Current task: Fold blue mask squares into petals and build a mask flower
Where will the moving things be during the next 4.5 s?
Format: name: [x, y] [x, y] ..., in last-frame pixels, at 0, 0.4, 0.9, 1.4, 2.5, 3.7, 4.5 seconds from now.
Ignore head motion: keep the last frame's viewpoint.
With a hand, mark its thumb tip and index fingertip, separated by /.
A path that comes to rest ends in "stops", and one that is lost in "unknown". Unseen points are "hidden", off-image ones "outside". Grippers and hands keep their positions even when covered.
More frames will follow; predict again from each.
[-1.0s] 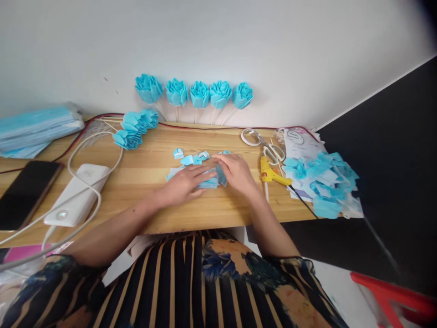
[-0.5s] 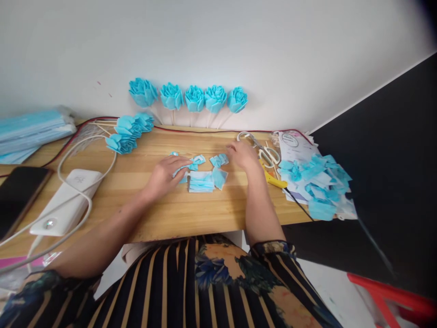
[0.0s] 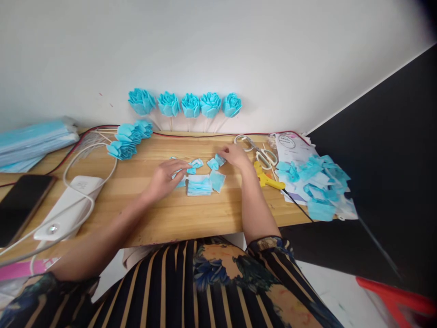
folded blue mask petal: [220, 159] [197, 151] [174, 151] [177, 153] [174, 157] [176, 159] [183, 150]
left hand: [186, 169]/[193, 169] [191, 154]/[193, 151] [178, 151]/[177, 158] [180, 150]/[180, 156] [177, 151]/[175, 156] [179, 154]/[175, 160] [182, 154]/[182, 162]
right hand: [220, 153]/[221, 157] [195, 143]/[197, 137] [193, 140]/[186, 140] [186, 157]/[184, 144] [185, 160]/[180, 145] [185, 160]/[181, 143] [191, 152]/[190, 139]

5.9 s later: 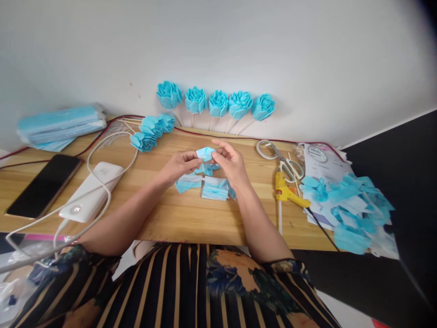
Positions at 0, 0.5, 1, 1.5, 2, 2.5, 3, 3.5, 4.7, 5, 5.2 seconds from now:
folded blue mask petal: [206, 154] [206, 158] [206, 159] [206, 159] [200, 147] [203, 148] [203, 149] [202, 147] [209, 156] [206, 157] [205, 154]
left hand: [206, 161]/[198, 166] [204, 163]/[195, 168] [205, 163]/[197, 170] [205, 159]/[196, 166] [197, 149]/[192, 161] [201, 155]/[199, 165] [201, 156]/[199, 165] [202, 155]/[200, 164] [205, 157]/[200, 169] [205, 162]/[199, 169] [202, 159]/[196, 166]
right hand: [210, 153]/[211, 141] [212, 153]/[210, 143] [209, 157]/[207, 145] [211, 153]/[207, 145] [209, 154]/[211, 157] [205, 158]/[205, 158] [205, 158]/[203, 163] [205, 158]/[200, 158] [209, 155]/[210, 140] [207, 156]/[206, 141] [223, 143]/[218, 135]

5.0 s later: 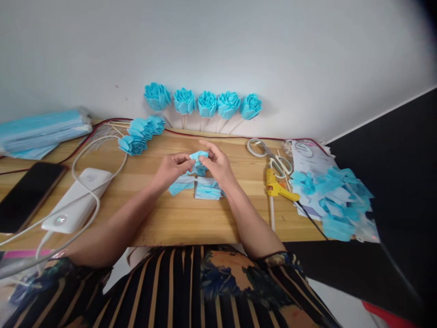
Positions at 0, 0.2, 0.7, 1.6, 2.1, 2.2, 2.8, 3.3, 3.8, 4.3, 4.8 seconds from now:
right hand: [198, 156]/[197, 141] [213, 143]/[208, 135] [283, 153]/[278, 151] [271, 142]/[267, 141] [208, 159]/[202, 160] [206, 159]/[199, 161] [203, 160]/[196, 162] [201, 159]/[195, 161] [200, 159]/[191, 159] [205, 153]/[203, 139] [197, 155]/[198, 137]

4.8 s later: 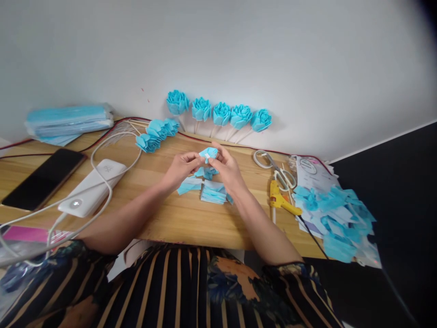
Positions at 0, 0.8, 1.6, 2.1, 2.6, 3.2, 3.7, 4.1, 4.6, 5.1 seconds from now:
folded blue mask petal: [209, 154] [206, 159] [207, 157] [219, 164] [217, 163] [211, 160] [211, 159] [210, 158] [196, 147] [199, 149]
left hand: [206, 158]/[197, 168] [206, 161]/[200, 164] [206, 160]/[201, 164] [210, 168]/[214, 154] [209, 167]/[213, 157] [210, 165]/[202, 168] [208, 164]/[201, 168] [207, 160]/[203, 165] [196, 153]/[191, 158] [199, 153]/[193, 159]
right hand: [208, 159]/[210, 142] [215, 159]/[214, 143] [208, 164]/[207, 148] [225, 169]/[217, 165] [222, 166]/[222, 156] [214, 168]/[218, 148] [216, 165]/[217, 150] [214, 165]/[215, 149] [229, 156]/[227, 151] [213, 145]/[209, 149]

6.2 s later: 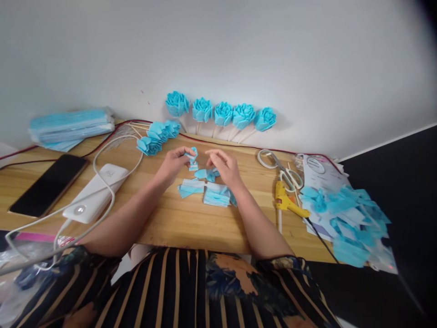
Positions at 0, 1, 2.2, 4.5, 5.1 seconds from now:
folded blue mask petal: [193, 153] [204, 169] [208, 173] [213, 175] [214, 175]
left hand: [191, 160]/[193, 156] [203, 160]/[205, 162] [202, 159]/[201, 168] [149, 156]/[150, 158] [117, 246]/[109, 258]
right hand: [211, 153]/[205, 155] [205, 161]/[205, 145] [207, 164]/[204, 146] [215, 167]/[213, 159] [217, 167]/[214, 159]

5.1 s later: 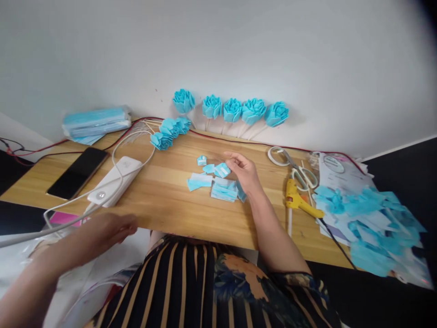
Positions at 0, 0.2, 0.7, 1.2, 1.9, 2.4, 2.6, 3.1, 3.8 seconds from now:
folded blue mask petal: [223, 169] [223, 170] [219, 172] [220, 171] [219, 165] [218, 160] [215, 156] [211, 166] [208, 165]
left hand: [132, 230]/[125, 240] [126, 258]/[119, 266] [136, 245]/[146, 248] [220, 178]/[210, 180] [220, 172]/[208, 173] [221, 167]/[209, 171] [220, 164]/[208, 168] [214, 158]/[211, 160] [210, 155]/[207, 160]
right hand: [226, 162]/[223, 154] [225, 161]/[223, 154] [220, 165]/[218, 156] [224, 164]/[222, 153] [230, 156]/[226, 150] [235, 153]/[226, 153] [222, 160]/[220, 167] [215, 171]/[219, 174] [215, 170]/[213, 168]

